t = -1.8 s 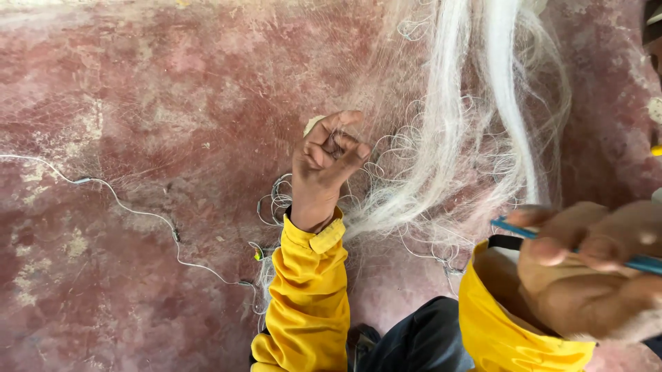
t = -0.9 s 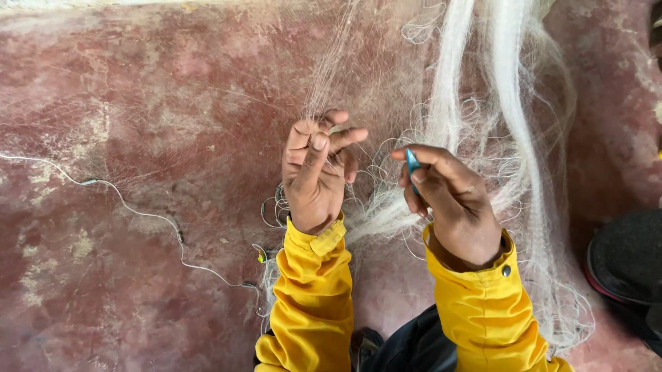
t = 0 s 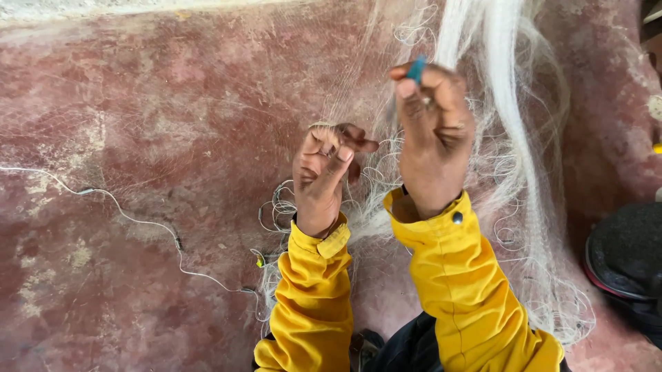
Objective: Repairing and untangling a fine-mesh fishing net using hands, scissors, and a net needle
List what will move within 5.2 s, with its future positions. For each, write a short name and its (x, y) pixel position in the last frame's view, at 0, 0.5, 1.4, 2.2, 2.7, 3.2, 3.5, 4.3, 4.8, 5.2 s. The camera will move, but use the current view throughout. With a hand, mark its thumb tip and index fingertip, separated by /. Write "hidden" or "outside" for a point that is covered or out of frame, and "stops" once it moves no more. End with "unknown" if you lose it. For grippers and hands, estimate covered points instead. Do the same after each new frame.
white fine-mesh fishing net: (478, 124) (432, 129) (442, 114) (444, 117) (444, 135) (442, 136) (437, 136) (447, 137) (482, 98) (458, 131)
blue net needle: (415, 72) (490, 203) (385, 141) (439, 171) (413, 251) (389, 256) (383, 258) (384, 270) (382, 128) (371, 121)
left hand: (347, 150)/(339, 147) (324, 143)/(325, 141) (354, 146)/(337, 151) (342, 139)/(339, 142) (329, 138)/(332, 140) (333, 139)/(336, 143) (335, 142)/(338, 145) (372, 152)/(338, 161) (347, 132)/(331, 153) (352, 129)/(342, 151)
right hand: (407, 90)/(404, 79) (496, 216)/(493, 195) (391, 149)/(384, 137) (434, 186)/(431, 178) (402, 253)/(389, 242) (383, 257)/(368, 249) (372, 263)/(369, 253) (378, 273)/(366, 262) (388, 130)/(385, 119) (375, 130)/(364, 102)

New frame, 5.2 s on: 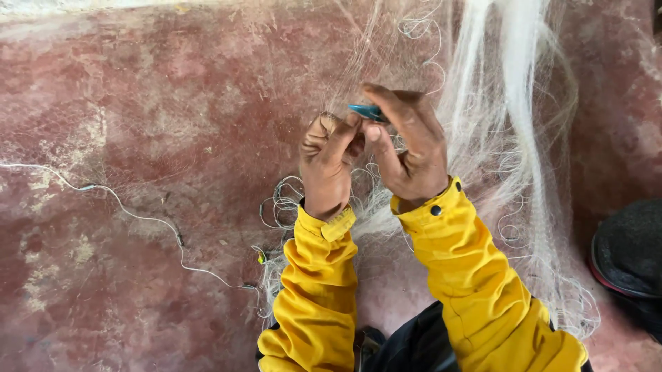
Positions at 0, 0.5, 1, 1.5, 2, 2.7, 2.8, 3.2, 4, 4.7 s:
white fine-mesh fishing net: (457, 122) (436, 133) (439, 130) (445, 129) (442, 125) (414, 111) (410, 108) (410, 124) (393, 95) (397, 103)
blue net needle: (368, 112) (479, 110) (485, 226) (437, 239) (439, 220) (385, 149) (385, 144) (481, 202) (412, 122) (412, 148)
left hand: (349, 121)/(340, 144) (346, 117)/(332, 139) (347, 120)/(336, 139) (354, 135)/(342, 139) (360, 147)/(355, 139) (368, 163)/(366, 155) (372, 162)/(368, 155) (370, 146)/(351, 142) (355, 139)/(349, 150) (373, 148)/(357, 148)
right hand: (373, 121)/(361, 92) (489, 115)/(492, 98) (484, 232)/(474, 220) (432, 247)/(424, 239) (436, 222)/(422, 213) (394, 155)/(382, 135) (389, 150)/(377, 131) (470, 205)/(467, 198) (399, 126)/(388, 115) (399, 154)/(402, 143)

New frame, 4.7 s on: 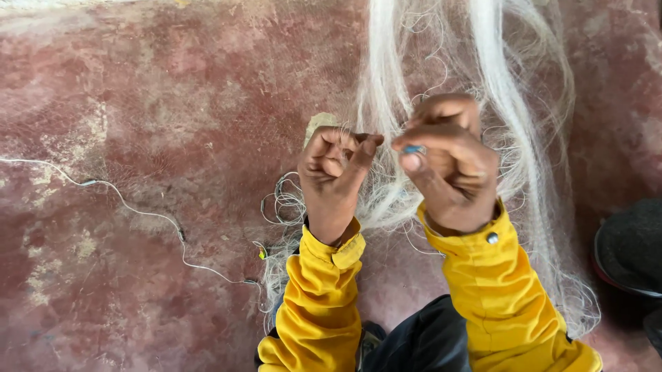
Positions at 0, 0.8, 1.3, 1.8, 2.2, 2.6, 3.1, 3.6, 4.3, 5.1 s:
white fine-mesh fishing net: (398, 103) (410, 127) (406, 124) (396, 97) (402, 112) (404, 126) (408, 126) (407, 126) (402, 116) (393, 109)
blue net needle: (414, 150) (472, 242) (396, 164) (378, 138) (435, 152) (463, 242) (419, 267) (430, 155) (407, 178) (392, 149)
left hand: (374, 150)/(357, 149) (371, 146)/(348, 144) (359, 142)/(345, 151) (363, 143)/(354, 149) (361, 138)/(352, 148) (372, 138)/(343, 155) (377, 152)/(351, 136) (374, 169)/(359, 144) (335, 145)/(365, 148) (345, 140)/(366, 149)
right hand: (401, 156)/(404, 145) (459, 246)/(461, 235) (407, 170)/(401, 157) (378, 150)/(373, 126) (441, 156)/(448, 150) (456, 244)/(465, 236) (411, 251)/(401, 250) (433, 168)/(411, 159) (418, 170)/(407, 173) (386, 157)/(385, 143)

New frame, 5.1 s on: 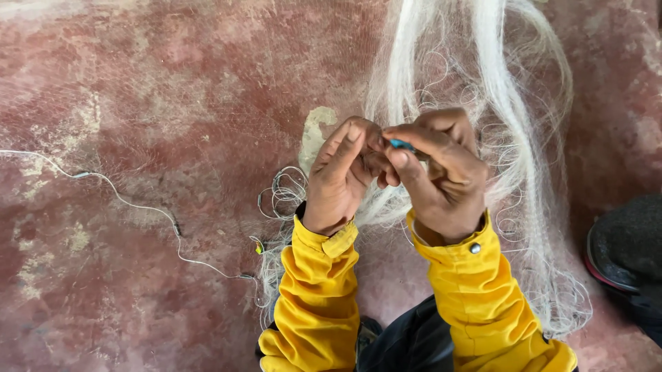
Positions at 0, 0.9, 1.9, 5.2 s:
white fine-mesh fishing net: (403, 103) (411, 124) (414, 126) (433, 134)
blue net needle: (401, 145) (485, 186) (582, 171) outside
left hand: (353, 133)/(374, 144) (389, 159)/(366, 145) (406, 157)/(376, 151) (379, 131)/(369, 125)
right hand: (394, 153)/(394, 138) (452, 196)/(447, 183) (551, 158)/(539, 158) outside/(486, 352)

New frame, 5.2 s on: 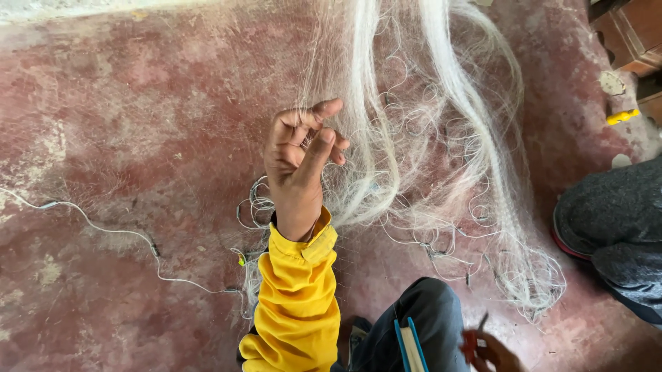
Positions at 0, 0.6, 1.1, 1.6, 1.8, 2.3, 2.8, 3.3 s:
white fine-mesh fishing net: (378, 129) (373, 106) (381, 100) (378, 101) (374, 102) (366, 103) (366, 101) (359, 101)
small red-handled scissors: (475, 339) (395, 152) (389, 140) (392, 138) (392, 137) (398, 139) (396, 131) (394, 127)
left hand: (328, 131)/(319, 127) (355, 148)/(348, 142) (362, 148)/(352, 143) (360, 145)/(354, 143) (360, 145)/(353, 144) (362, 134)/(347, 140) (357, 129)/(348, 143) (363, 128)/(350, 143)
right hand: (471, 357)/(470, 332) (394, 159)/(394, 131) (393, 143)/(393, 119) (396, 144)/(394, 118) (396, 144)/(395, 119) (399, 147)/(399, 121) (406, 132)/(399, 109) (407, 123)/(396, 103)

